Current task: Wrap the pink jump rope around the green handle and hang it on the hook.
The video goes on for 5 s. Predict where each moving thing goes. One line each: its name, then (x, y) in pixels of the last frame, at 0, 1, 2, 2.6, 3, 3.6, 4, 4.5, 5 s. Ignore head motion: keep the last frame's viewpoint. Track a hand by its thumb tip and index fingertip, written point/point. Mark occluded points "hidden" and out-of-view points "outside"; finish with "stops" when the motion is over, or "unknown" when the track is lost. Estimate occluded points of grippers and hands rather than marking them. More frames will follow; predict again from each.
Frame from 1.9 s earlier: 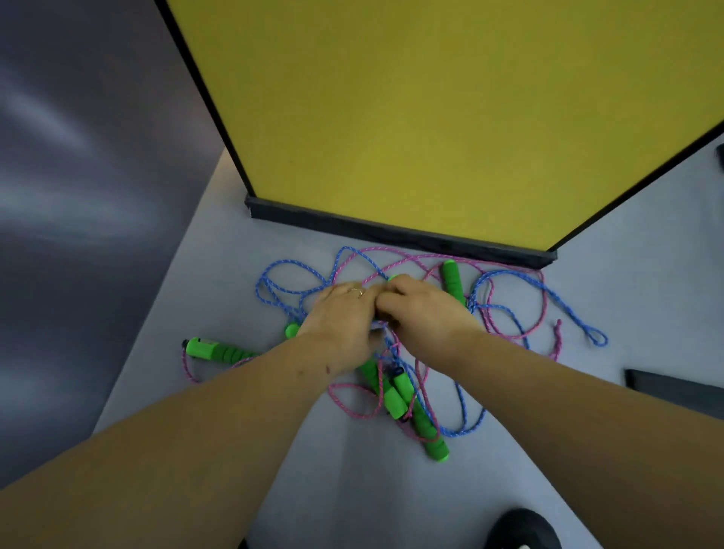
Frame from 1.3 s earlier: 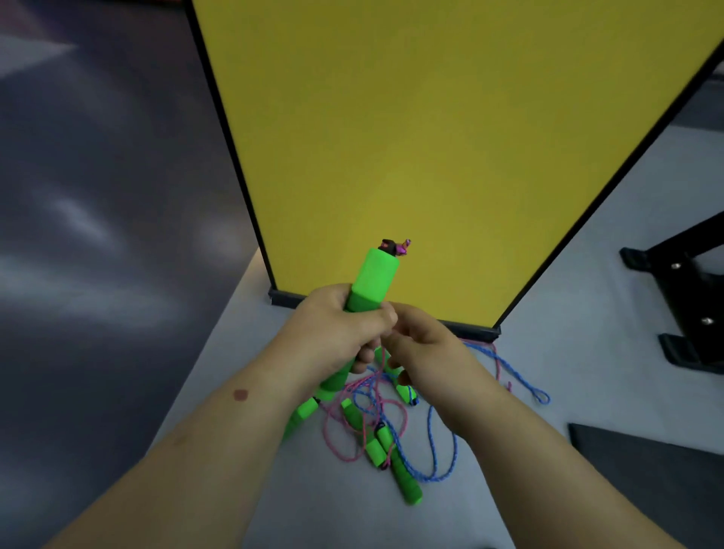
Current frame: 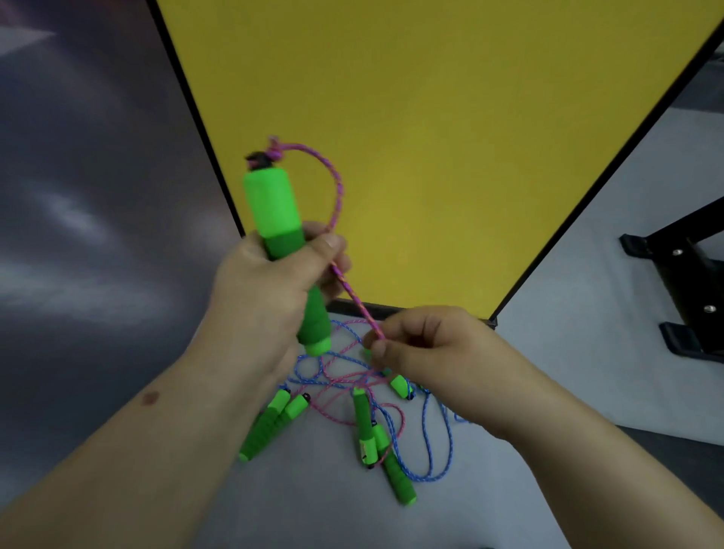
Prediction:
pink jump rope with green handles: (294, 255) (334, 267) (298, 246) (284, 244) (331, 273) (323, 267) (283, 246) (276, 236) (305, 256)
left hand: (332, 242)/(322, 233) (385, 273)/(367, 259) (349, 241)/(328, 238) (342, 239)/(321, 229) (379, 267)/(361, 256) (373, 266)/(356, 251) (347, 245)/(327, 235) (324, 227)/(317, 220) (359, 251)/(342, 241)
right hand: (368, 338)/(364, 347) (374, 296)/(366, 316) (373, 300)/(366, 319) (373, 301)/(366, 321) (378, 294)/(370, 315) (367, 299)/(360, 316) (375, 299)/(367, 322) (373, 296)/(371, 328) (375, 288)/(365, 307)

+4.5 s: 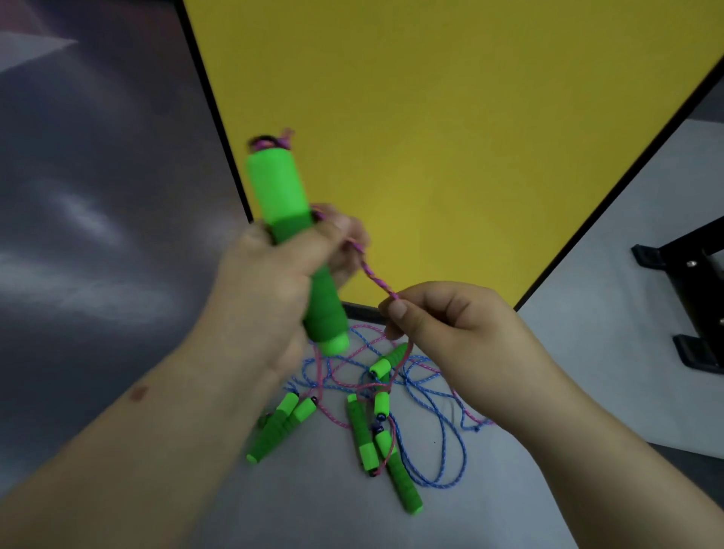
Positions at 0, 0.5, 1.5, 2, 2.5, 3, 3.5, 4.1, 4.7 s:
pink jump rope with green handles: (301, 238) (328, 258) (312, 251) (344, 274) (313, 254) (342, 268) (294, 241) (345, 268) (286, 238)
left hand: (346, 230)/(340, 224) (381, 254)/(363, 244) (364, 248)/(348, 242) (395, 272)/(377, 255) (371, 253)/(355, 243) (391, 267)/(376, 247) (345, 226)/(333, 212) (399, 266)/(386, 246) (340, 218)/(330, 203)
right hand: (393, 298)/(390, 330) (395, 290)/(385, 309) (389, 304)/(381, 323) (393, 293)/(380, 311) (392, 300)/(381, 324) (388, 297)/(376, 307) (381, 312)/(374, 329) (390, 289)/(378, 295) (384, 310)/(375, 325)

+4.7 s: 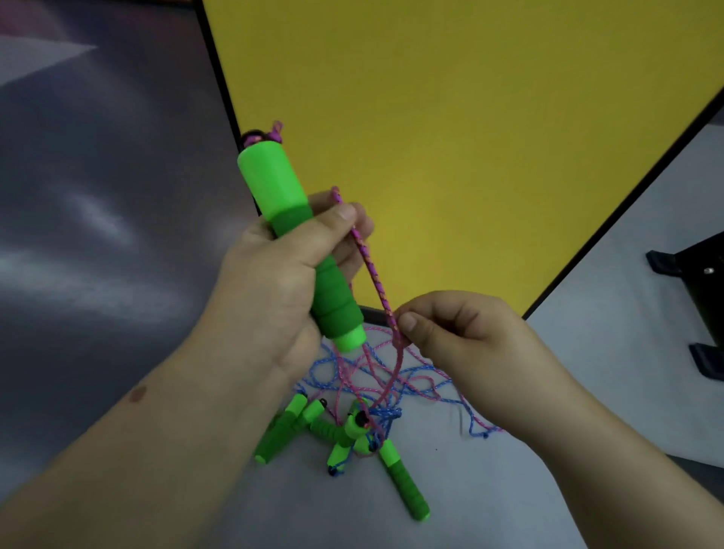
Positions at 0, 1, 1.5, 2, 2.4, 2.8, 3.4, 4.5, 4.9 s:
pink jump rope with green handles: (305, 240) (345, 262) (360, 273) (369, 294) (360, 296) (365, 303) (382, 317) (388, 326) (389, 354)
left hand: (359, 220)/(349, 206) (399, 268)/(377, 243) (402, 290)/(390, 255) (392, 328)/(386, 302) (393, 317)/(378, 296) (410, 320)/(391, 303) (400, 322)/(402, 286) (416, 323)/(439, 294) (414, 372)/(432, 352)
right hand: (401, 313)/(391, 328) (411, 280)/(396, 265) (407, 289)/(391, 285) (420, 276)/(414, 272) (422, 275)/(424, 277) (421, 279)/(427, 286) (456, 246)/(454, 245) (424, 268)/(404, 272) (442, 257)/(443, 219)

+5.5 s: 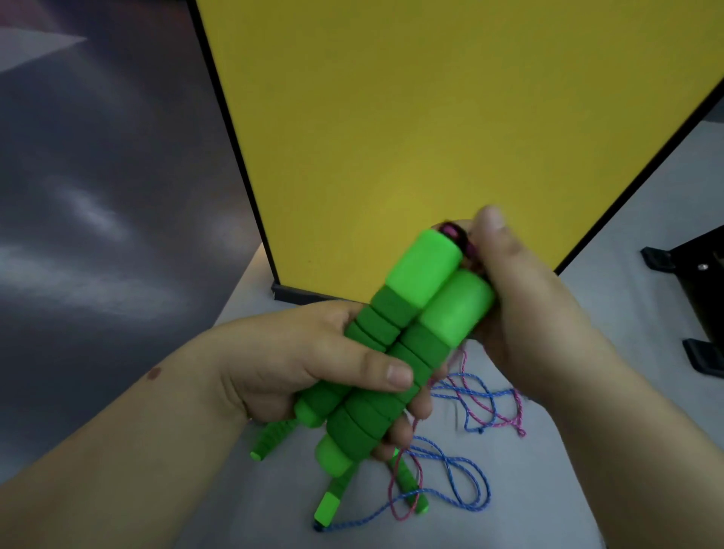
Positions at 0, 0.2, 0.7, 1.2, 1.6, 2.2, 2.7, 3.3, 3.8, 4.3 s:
pink jump rope with green handles: (394, 345) (346, 269) (375, 385) (356, 270) (379, 326) (336, 250) (382, 367) (365, 239) (393, 320) (401, 286)
left hand: (413, 391)/(437, 373) (376, 265)/(402, 275) (360, 432)/(361, 410) (389, 298)/(393, 292) (362, 366)/(356, 343) (358, 270)/(337, 258) (366, 410)/(399, 347) (362, 274)/(341, 225) (362, 336)/(411, 291) (380, 311)/(387, 268)
right hand: (470, 213)/(417, 266) (433, 255)/(418, 290) (390, 298)/(403, 311) (409, 274)/(401, 311) (398, 297)/(400, 309) (412, 285)/(404, 305) (411, 295)/(420, 297) (406, 298)/(400, 317) (398, 290)/(413, 280) (441, 274)/(431, 259)

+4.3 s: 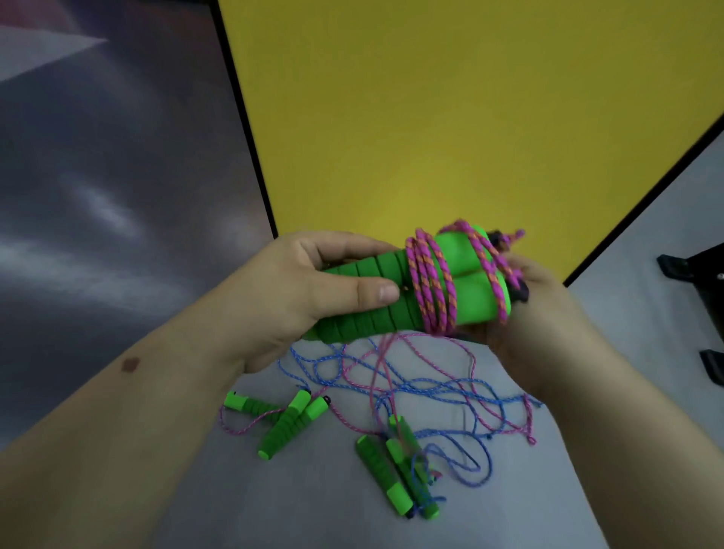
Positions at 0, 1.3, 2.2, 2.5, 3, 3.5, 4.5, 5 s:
pink jump rope with green handles: (419, 289) (419, 340) (405, 313) (412, 341) (390, 225) (409, 294) (354, 276) (300, 267)
blue jump rope with green handles: (405, 464) (405, 464) (405, 464) (405, 464) (405, 464) (446, 379) (416, 336) (446, 328)
left hand: (399, 314)/(407, 270) (385, 352)/(416, 297) (350, 311)/(402, 289) (350, 335)/(396, 294) (362, 248)/(363, 206) (419, 312)/(419, 274) (357, 240)/(350, 237) (282, 228)/(289, 240)
right hand: (459, 278)/(449, 262) (444, 274)/(440, 275) (427, 266)/(426, 275) (440, 287)/(434, 283) (408, 294)/(396, 305) (420, 259)/(410, 260) (427, 300)/(443, 292) (518, 227)/(491, 229)

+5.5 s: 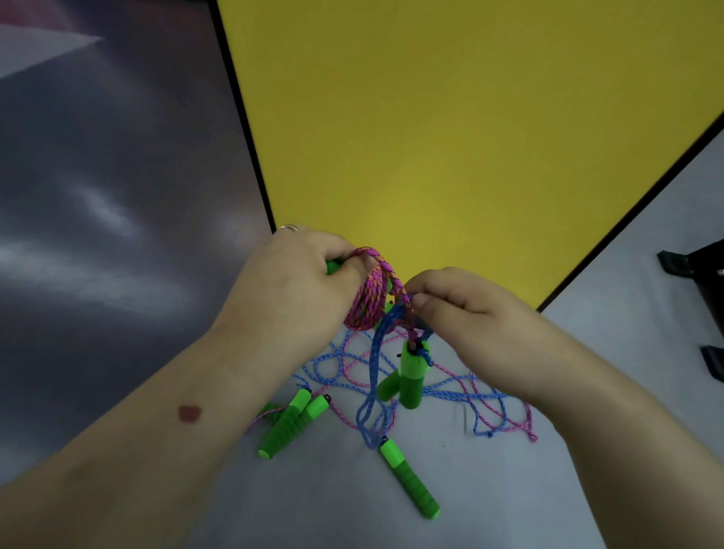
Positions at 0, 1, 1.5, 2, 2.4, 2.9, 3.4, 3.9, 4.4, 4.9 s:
pink jump rope with green handles: (366, 294) (398, 377) (384, 379) (373, 402) (355, 410) (362, 433) (368, 416) (400, 451) (420, 465) (390, 403)
blue jump rope with green handles: (403, 368) (441, 331) (427, 324) (435, 346) (441, 352) (430, 332) (423, 327) (444, 350) (445, 347) (380, 297)
left hand: (365, 249)/(347, 288) (424, 273)/(403, 334) (400, 282)/(389, 344) (395, 303)/(386, 354) (382, 314)/(365, 363) (390, 344)/(353, 373) (369, 324)/(366, 308) (408, 371)/(431, 340) (441, 394)/(444, 363) (389, 315)/(386, 311)
right hand: (410, 294)/(399, 318) (447, 276)/(423, 257) (434, 273)/(426, 246) (438, 278)/(423, 245) (485, 286)/(434, 244) (483, 233)/(450, 226) (544, 237)/(541, 234) (530, 246)/(553, 236) (511, 250)/(528, 239) (423, 267)/(437, 232)

